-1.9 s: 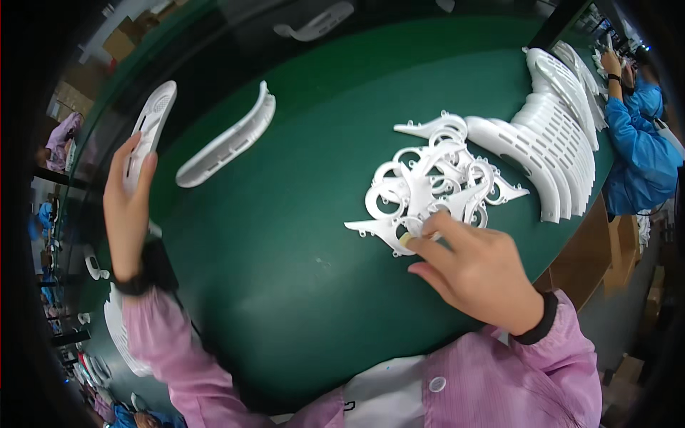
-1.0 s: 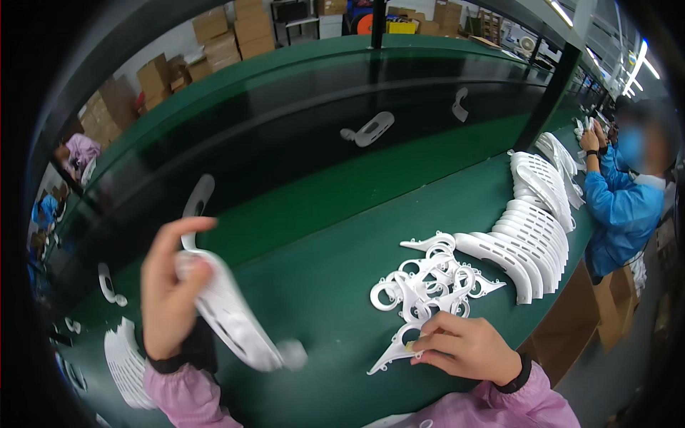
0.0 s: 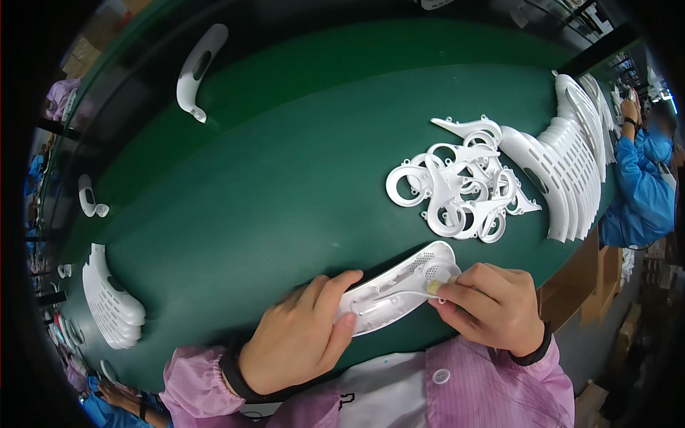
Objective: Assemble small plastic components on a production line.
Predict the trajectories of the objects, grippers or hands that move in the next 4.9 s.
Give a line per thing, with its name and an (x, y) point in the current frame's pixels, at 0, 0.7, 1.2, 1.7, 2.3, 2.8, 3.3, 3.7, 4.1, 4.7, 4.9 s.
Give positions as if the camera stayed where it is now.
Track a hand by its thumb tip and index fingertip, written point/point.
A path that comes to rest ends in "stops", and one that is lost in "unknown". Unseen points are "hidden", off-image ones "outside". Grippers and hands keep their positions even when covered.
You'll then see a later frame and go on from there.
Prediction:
white curved plastic shell: (383, 296) (382, 296) (380, 298) (379, 303) (385, 305) (395, 304) (399, 303) (374, 282) (243, 50) stops
white curved plastic shell: (88, 198) (88, 198) (88, 198) (88, 198) (88, 198) (88, 198) (88, 198) (88, 198) (88, 198) (143, 111) (88, 155)
white plastic ring insert with pointed tail: (415, 282) (414, 264) (405, 268) (403, 271) (407, 270) (411, 273) (409, 272) (391, 250) hidden hidden hidden
left hand: (345, 317)/(356, 270) (360, 341)/(349, 268) (368, 340)/(370, 276) (364, 337)/(369, 284) (365, 335)/(379, 275) (367, 335)/(380, 278) (373, 334)/(382, 278) (342, 338)/(340, 271) (187, 75)/(155, 53) (185, 96)/(172, 97) (183, 142)/(170, 126)
right hand: (442, 301)/(440, 288) (438, 289)/(439, 270) (424, 301)/(425, 278) (428, 308)/(424, 280) (438, 299)/(426, 277) (459, 299)/(427, 283) (429, 305)/(414, 276) (455, 296)/(456, 267) (439, 247)/(456, 224) (460, 233)/(469, 215) (481, 246)/(485, 227)

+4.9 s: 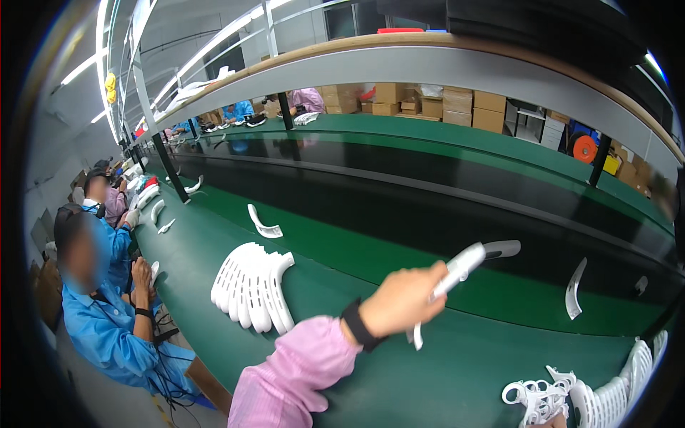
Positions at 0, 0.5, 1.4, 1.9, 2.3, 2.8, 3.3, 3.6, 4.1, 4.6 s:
white curved plastic shell: (447, 278) (448, 418) (442, 419) outside outside outside outside outside outside outside
white plastic ring insert with pointed tail: (520, 427) outside outside outside outside outside outside outside outside outside
left hand: (442, 296)/(440, 280) outside outside/(447, 411) outside outside outside/(431, 424) outside outside outside outside/(447, 422)

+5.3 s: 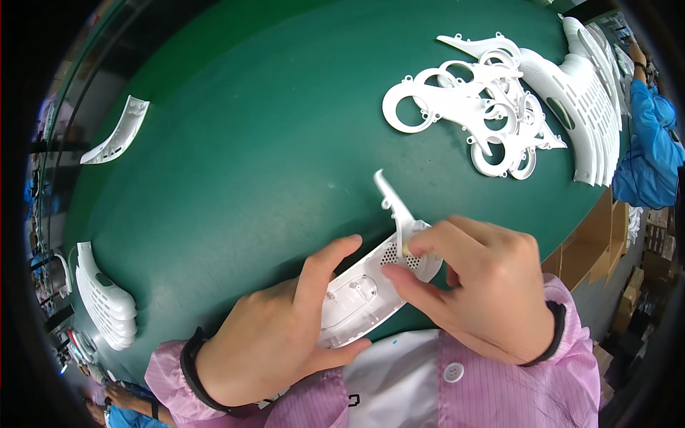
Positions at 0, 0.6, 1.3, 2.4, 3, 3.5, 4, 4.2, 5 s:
white curved plastic shell: (364, 291) (360, 291) (362, 291) (363, 292) (366, 287) (369, 288) (358, 291) (173, 106) (182, 34)
white curved plastic shell: (121, 136) (121, 136) (121, 136) (121, 136) (121, 136) (121, 136) (121, 136) (121, 136) outside
white plastic ring insert with pointed tail: (405, 223) (385, 257) (388, 255) (392, 240) (388, 255) (386, 263) (384, 259) (191, 54) hidden
white plastic ring insert with pointed tail: hidden hidden hidden hidden hidden hidden hidden (505, 135) (410, 207)
left hand: (357, 351)/(346, 240) (355, 347)/(332, 226) (358, 343)/(340, 222) (353, 341)/(361, 256) (349, 345)/(369, 263) (331, 353)/(368, 269) (328, 341)/(358, 265) (175, 173)/(157, 80) outside
right hand: (399, 275)/(423, 249) (427, 276)/(422, 257) (434, 283)/(420, 261) (431, 280)/(406, 245) (417, 298)/(398, 260) (420, 295)/(415, 276) (425, 302)/(428, 262) (481, 180)/(490, 133) (466, 268)/(466, 241)

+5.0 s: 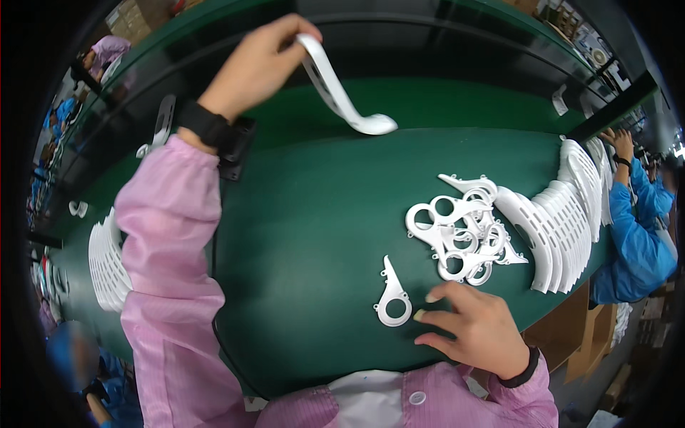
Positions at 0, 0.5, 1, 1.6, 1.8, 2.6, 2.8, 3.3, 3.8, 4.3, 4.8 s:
white curved plastic shell: (264, 107) (269, 82) stops
white curved plastic shell: (334, 91) (287, 279) (327, 300) (353, 321) (353, 317) (353, 316) (354, 315) (248, 156) (157, 113) stops
white curved plastic shell: (162, 126) (162, 126) (162, 126) (162, 126) (162, 126) (162, 126) (162, 126) (162, 126) (269, 85) (247, 89) (290, 256)
white plastic ring insert with pointed tail: (393, 296) (405, 302) (406, 313) (371, 299) (369, 299) (368, 301) (369, 301) (257, 135) hidden hidden hidden
white plastic ring insert with pointed tail: hidden hidden hidden hidden hidden hidden (435, 240) (436, 238) (370, 268) (353, 292) (405, 295)
left hand: (303, 45)/(315, 41) (337, 278)/(349, 249) (315, 332)/(305, 276) (337, 364)/(320, 297) (335, 366)/(325, 295) (336, 360)/(341, 314) (336, 358)/(342, 313) (231, 191)/(225, 153) (282, 118)/(260, 89) (257, 93)/(258, 85) (257, 243)/(241, 217)
right hand: (423, 343)/(426, 324) (428, 327)/(427, 318) (422, 326)/(431, 316) (389, 326)/(384, 308) (398, 330)/(389, 308) (393, 330)/(394, 319) (390, 335)/(388, 317) (435, 262)/(442, 216) (367, 294)/(364, 230) (394, 296)/(345, 285) (406, 302)/(384, 285)

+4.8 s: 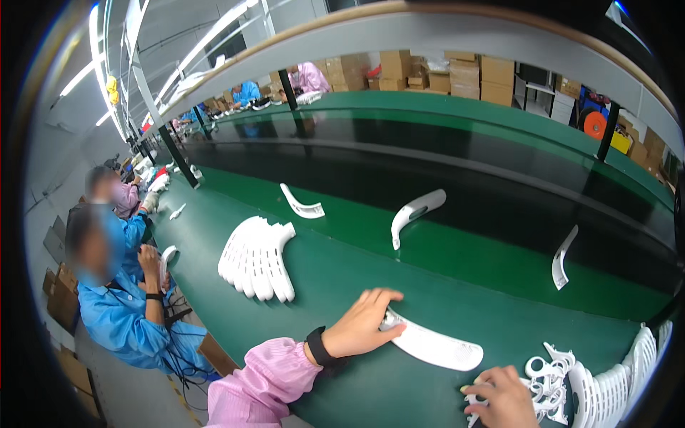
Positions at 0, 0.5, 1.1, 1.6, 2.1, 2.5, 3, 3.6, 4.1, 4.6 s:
white curved plastic shell: (426, 343) (431, 330) (439, 354) (432, 345) (453, 380) (449, 385) (447, 384) (442, 383) stops
white plastic ring insert with pointed tail: (475, 404) (493, 379) (491, 378) (512, 351) (477, 377) (471, 374) (469, 371) stops
left hand: (401, 324)/(400, 301) (441, 355)/(457, 322) (421, 369)/(433, 331) (415, 369)/(422, 331) (433, 398)/(446, 360) (424, 406)/(452, 357) (424, 409)/(453, 354) (422, 404)/(455, 366) (425, 402)/(459, 361) (430, 400)/(460, 366)
right hand: (474, 408)/(470, 389) (496, 401)/(491, 391) (481, 396)/(492, 377) (518, 372)/(526, 363) (487, 393)/(494, 383) (480, 390)/(487, 379) (460, 391)/(475, 376) (460, 394)/(480, 386) (467, 390)/(478, 381) (454, 399)/(479, 382)

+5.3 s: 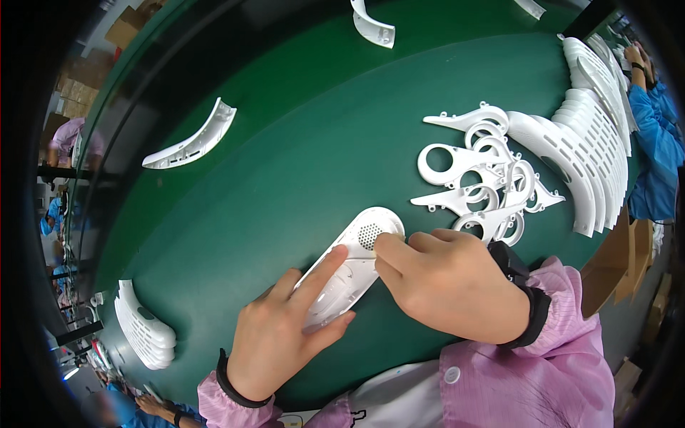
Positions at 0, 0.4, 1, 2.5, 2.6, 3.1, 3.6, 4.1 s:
white curved plastic shell: (342, 274) (314, 261) (138, 159) (121, 183) stops
white curved plastic shell: (197, 142) (197, 142) (197, 142) (280, 251) (317, 281) (330, 291) stops
white plastic ring insert with pointed tail: (356, 241) (338, 234) hidden hidden hidden hidden hidden hidden
white plastic ring insert with pointed tail: hidden hidden (478, 232) (388, 243) (379, 249) (343, 246) stops
left hand: (343, 320)/(340, 250) (314, 314)/(315, 245) (155, 164)/(133, 144) (327, 306)/(255, 232) (323, 324)/(267, 250) (344, 333)/(302, 274) (342, 337)/(322, 268) (330, 337)/(324, 270)
right hand: (408, 273)/(411, 266) (406, 266)/(405, 253) (435, 195)/(432, 145) (418, 250)/(415, 238) (408, 262)/(407, 248) (380, 257)/(374, 243) (355, 283)/(360, 253) (387, 270)/(371, 252)

